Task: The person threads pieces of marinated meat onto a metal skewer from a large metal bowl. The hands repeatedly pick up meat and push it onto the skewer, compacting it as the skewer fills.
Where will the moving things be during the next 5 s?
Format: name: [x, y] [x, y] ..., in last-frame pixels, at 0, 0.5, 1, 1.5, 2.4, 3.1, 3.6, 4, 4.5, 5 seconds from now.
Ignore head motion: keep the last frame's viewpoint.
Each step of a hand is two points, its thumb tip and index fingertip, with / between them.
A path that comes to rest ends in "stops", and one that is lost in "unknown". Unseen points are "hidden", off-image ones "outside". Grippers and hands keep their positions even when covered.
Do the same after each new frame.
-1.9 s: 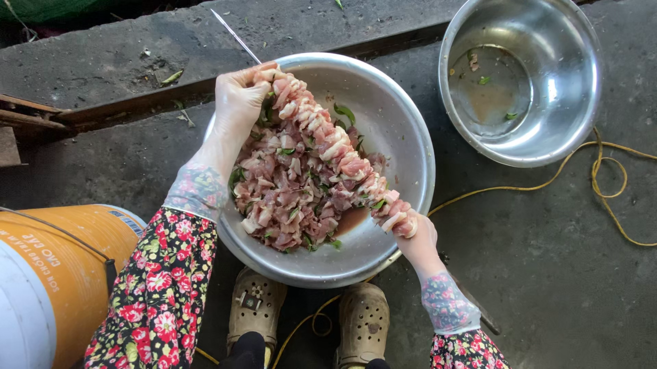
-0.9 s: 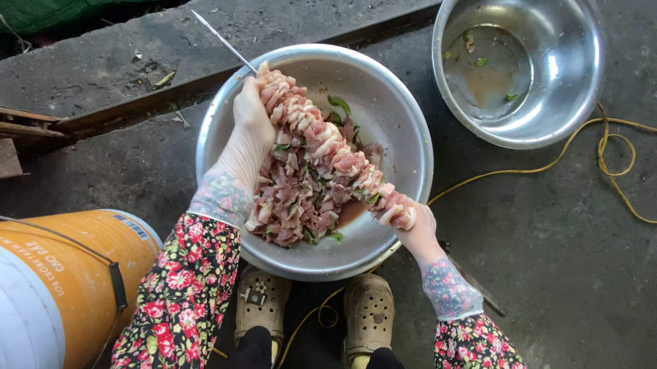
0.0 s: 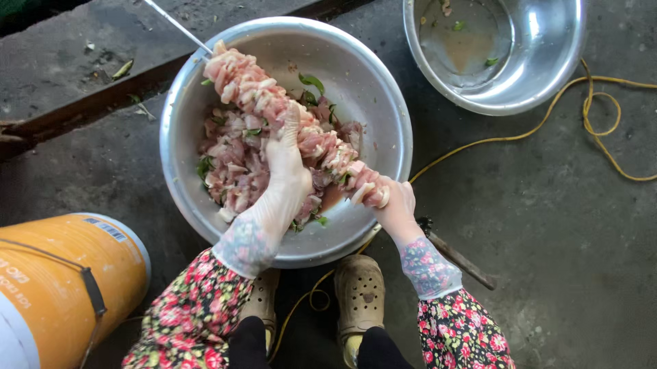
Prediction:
pronged metal skewer loaded with meat: [313, 138] [326, 123] [318, 140] [319, 138] [334, 120] [348, 122] [344, 187] [336, 153] [328, 145] [325, 139]
left hand: [282, 102]/[292, 111] [290, 114]/[297, 109] [255, 151]/[262, 150] [253, 161]/[257, 160] [257, 96]/[236, 88] [321, 146]/[317, 138] [290, 239]/[287, 228] [273, 184]/[277, 170] [286, 154]/[283, 152] [258, 122]/[267, 118]
right hand: [367, 197]/[370, 193] [387, 172]/[385, 170] [390, 177]/[382, 182] [392, 176]/[386, 175] [438, 161]/[431, 158] [458, 178]/[450, 173] [421, 211]/[418, 204] [395, 200]/[393, 179] [388, 202]/[376, 179] [390, 199]/[386, 167]

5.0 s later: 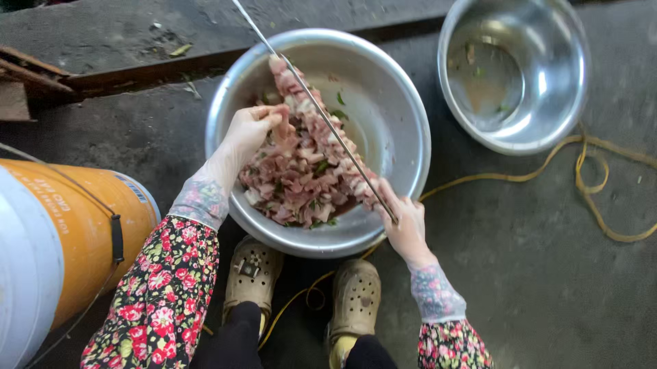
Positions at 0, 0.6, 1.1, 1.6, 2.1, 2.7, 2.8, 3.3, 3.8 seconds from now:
pink meat piece with a fat edge: [282, 125] [283, 71] [284, 51] [288, 52] [311, 92] [320, 116] stops
pink meat piece: hidden hidden hidden hidden hidden hidden hidden [273, 94] [274, 61]
left hand: [277, 116]/[286, 114] [281, 67]/[289, 55] [284, 45]/[289, 47] [282, 56]/[293, 47] [317, 90]/[325, 86] [262, 153]/[259, 150] [257, 154]/[253, 149] [272, 96]/[277, 96] [271, 52]/[276, 44]
right hand: [381, 210]/[383, 180] [381, 208]/[386, 186] [382, 209]/[386, 191] [380, 211]/[384, 193] [380, 207]/[382, 195] [376, 206]/[381, 201] stops

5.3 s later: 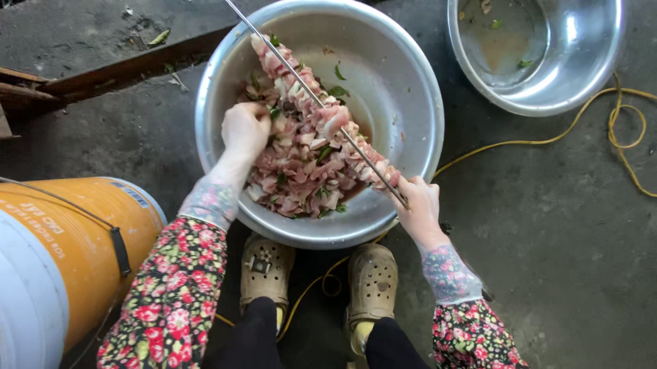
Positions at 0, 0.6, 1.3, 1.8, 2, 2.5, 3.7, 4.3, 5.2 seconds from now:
pink meat piece with a fat edge: [337, 123] [333, 126] [336, 127] [337, 128] [335, 128] [328, 128] [330, 128] [334, 127] [338, 139]
green leaf: [272, 112] [271, 38] [275, 51] [277, 52] [277, 53] hidden hidden hidden hidden
reddish meat piece: hidden hidden hidden [255, 57] [259, 42] hidden [284, 118] [271, 42] [318, 116]
left hand: [267, 115]/[266, 110] [256, 39]/[255, 33] [254, 123]/[252, 121] [254, 54]/[262, 48] [257, 39]/[262, 28] unknown

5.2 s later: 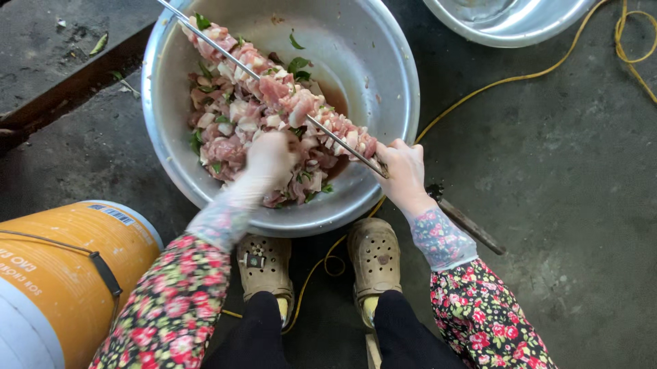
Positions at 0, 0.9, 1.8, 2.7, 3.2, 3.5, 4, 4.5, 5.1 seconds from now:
pink meat piece with a fat edge: [301, 111] [306, 113] [310, 110] stops
reddish meat piece: [273, 90] [280, 93] [283, 91] [290, 93] [288, 95] [289, 93] [293, 95] [289, 93] [288, 96]
pale fatty meat piece: hidden [243, 119] [196, 15] [188, 24] [169, 7] [176, 6] [192, 14] [186, 13] [198, 16]
left hand: [298, 146]/[292, 146] [234, 126]/[231, 117] [188, 14]/outside [186, 43]/[176, 5] [168, 19]/outside [174, 23]/[179, 4] [181, 21]/[201, 9] [190, 24]/[199, 21] [192, 31]/[201, 16]

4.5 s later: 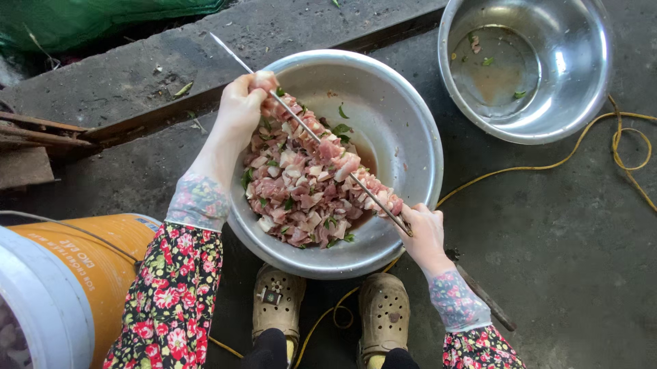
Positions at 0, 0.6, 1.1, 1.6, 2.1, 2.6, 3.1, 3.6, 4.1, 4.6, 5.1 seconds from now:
pale fatty meat piece: [265, 81] [274, 84] [275, 86] [349, 162] [347, 162] [349, 166] stops
small pale meat piece: hidden hidden hidden hidden hidden hidden hidden [266, 133] [257, 88] [270, 91] [302, 159]
left hand: [265, 89]/[273, 88] [267, 95]/[277, 85] [273, 87]/[284, 89] [324, 135]/[334, 140] [295, 197]/[293, 191] [270, 130]/[274, 125] [275, 180]/[269, 177] [260, 134]/[266, 133] [256, 87]/[259, 80] [268, 90]/[277, 87] [294, 177]/[306, 166]

